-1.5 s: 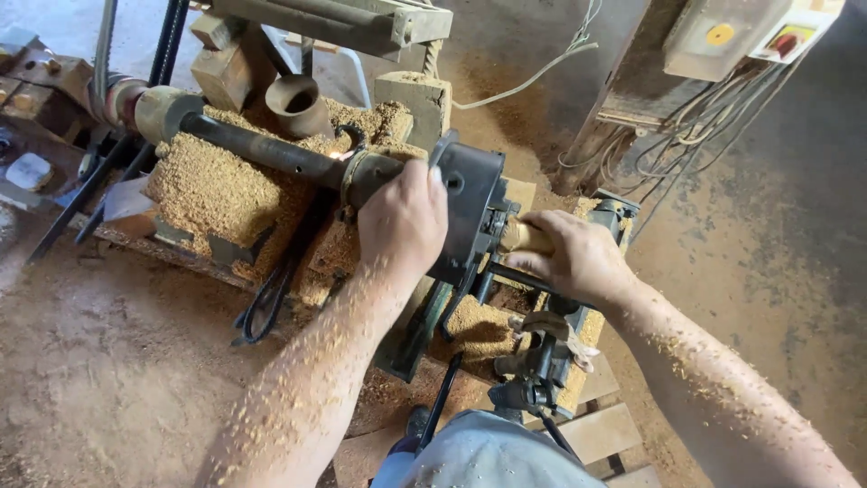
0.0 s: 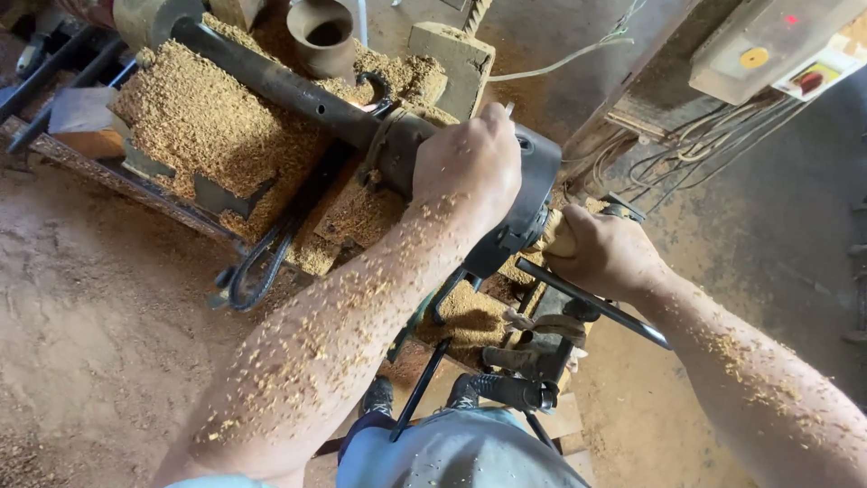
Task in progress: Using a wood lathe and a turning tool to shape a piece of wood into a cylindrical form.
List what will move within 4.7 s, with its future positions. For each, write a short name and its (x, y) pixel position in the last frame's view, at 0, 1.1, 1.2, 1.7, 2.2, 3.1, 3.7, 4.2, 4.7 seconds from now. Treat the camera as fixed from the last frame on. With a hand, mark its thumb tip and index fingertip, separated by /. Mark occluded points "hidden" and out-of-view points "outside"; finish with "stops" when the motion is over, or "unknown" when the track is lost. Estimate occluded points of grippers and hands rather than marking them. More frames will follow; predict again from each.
black round lathe chuck: (515, 203) (515, 194) (515, 194) (511, 198) (500, 199) (482, 192) (495, 193) stops
left hand: (504, 133)/(497, 145) (506, 147)/(491, 156) (506, 150)/(491, 158) (502, 155)/(490, 165) (492, 175)/(479, 180) (464, 220)/(450, 235) (330, 396)/(338, 406) (290, 370)/(291, 372) (324, 305)/(316, 304)
right hand: (547, 266)/(568, 237) (542, 264)/(569, 240) (542, 264)/(568, 240) (541, 267)/(567, 246) (601, 260)/(605, 235) (645, 277)/(646, 277) (643, 278)/(647, 306) unknown

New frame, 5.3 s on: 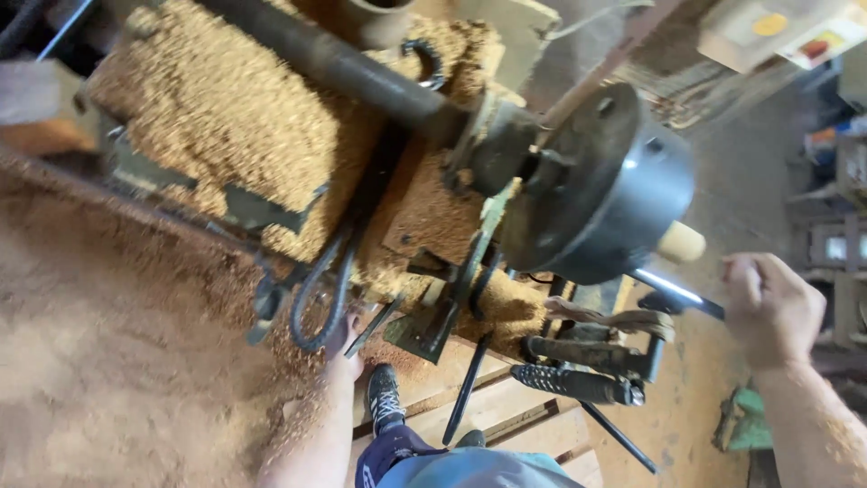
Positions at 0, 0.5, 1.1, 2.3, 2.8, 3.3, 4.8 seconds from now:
wood-handled turning tool: hidden hidden hidden (494, 312) (494, 312) (465, 293) (727, 462)
left hand: (365, 335)/(364, 301) (355, 337)/(355, 316) (424, 458)/(431, 451) (531, 292)/(532, 267) (552, 326)/(545, 313) (462, 312)/(442, 295) (703, 472)/(654, 414)
right hand: (748, 269)/(721, 271) (755, 268)/(725, 273) (769, 267)/(745, 276) (780, 278)/(759, 277) (778, 286)/(762, 282) (783, 286)/(763, 282) (713, 431)/(708, 411)

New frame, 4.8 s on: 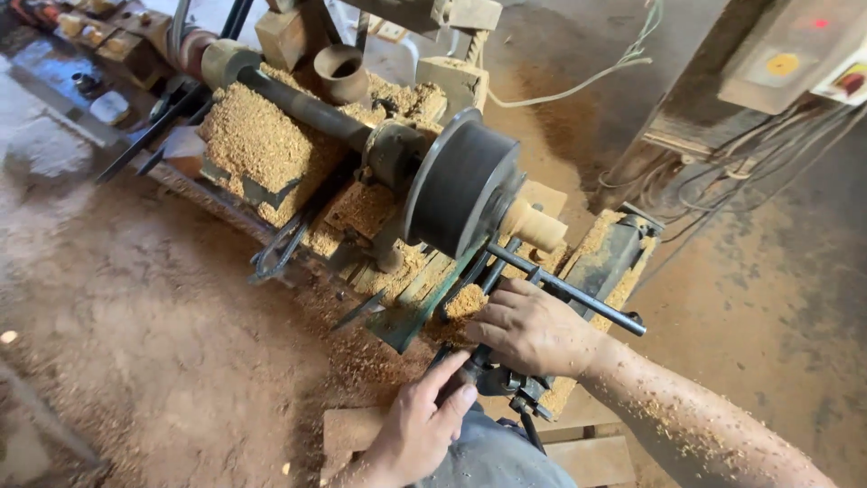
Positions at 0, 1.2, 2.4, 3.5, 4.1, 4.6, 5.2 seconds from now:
wood-handled turning tool: (467, 366) (491, 333) (496, 332) (493, 330) (489, 329) stops
left hand: (470, 387)/(470, 354) (492, 375)/(488, 322) (492, 374)/(491, 326) (489, 372)/(487, 324) (488, 370)/(483, 322) stops
right hand: (472, 347)/(469, 329) (478, 313)/(491, 308) (474, 311)/(488, 303) (472, 308)/(487, 306) (468, 306)/(485, 306) stops

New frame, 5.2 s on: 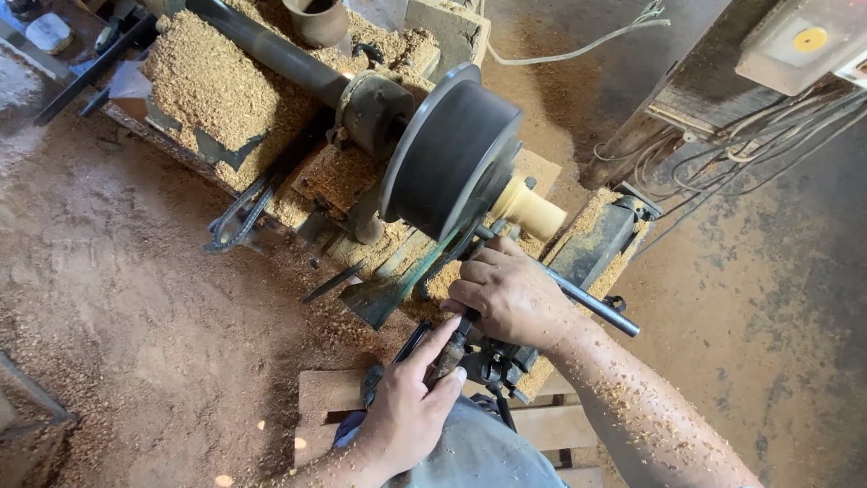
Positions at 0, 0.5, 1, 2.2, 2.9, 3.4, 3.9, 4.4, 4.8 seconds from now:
right hand: (442, 302)/(460, 298) (435, 300)/(455, 298) (448, 296)/(454, 298) (441, 297)/(457, 296) (458, 302)/(457, 295) (461, 298)/(459, 294) (460, 292)/(463, 296) (467, 300)/(464, 294) (477, 303)/(467, 291)

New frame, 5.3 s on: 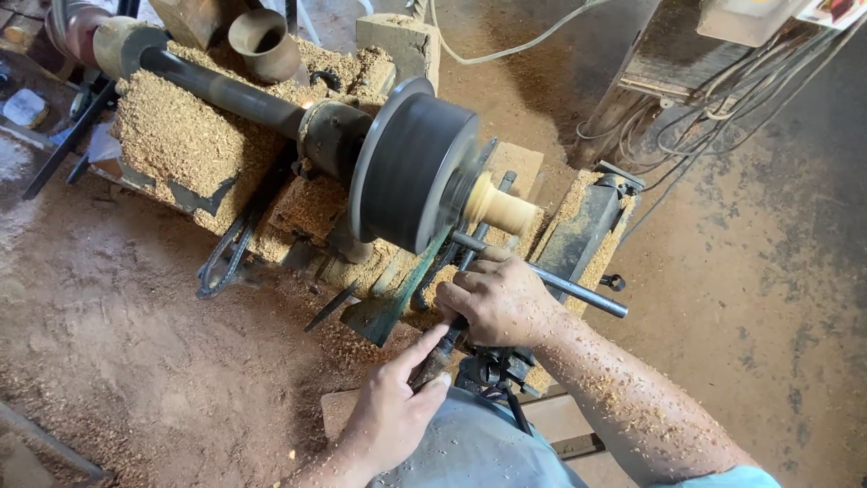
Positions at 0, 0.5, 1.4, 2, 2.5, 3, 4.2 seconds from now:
left hand: (444, 378)/(445, 322) (444, 377)/(444, 322) (446, 378)/(447, 323) (450, 378)/(442, 322) (452, 378)/(444, 323) (455, 378)/(444, 323) (464, 381)/(448, 327)
right hand: (464, 308)/(452, 301) (464, 306)/(453, 301) (461, 301)/(454, 301) (461, 306)/(449, 301) (459, 306)/(448, 300) (461, 314)/(449, 303) (448, 309)/(430, 306)

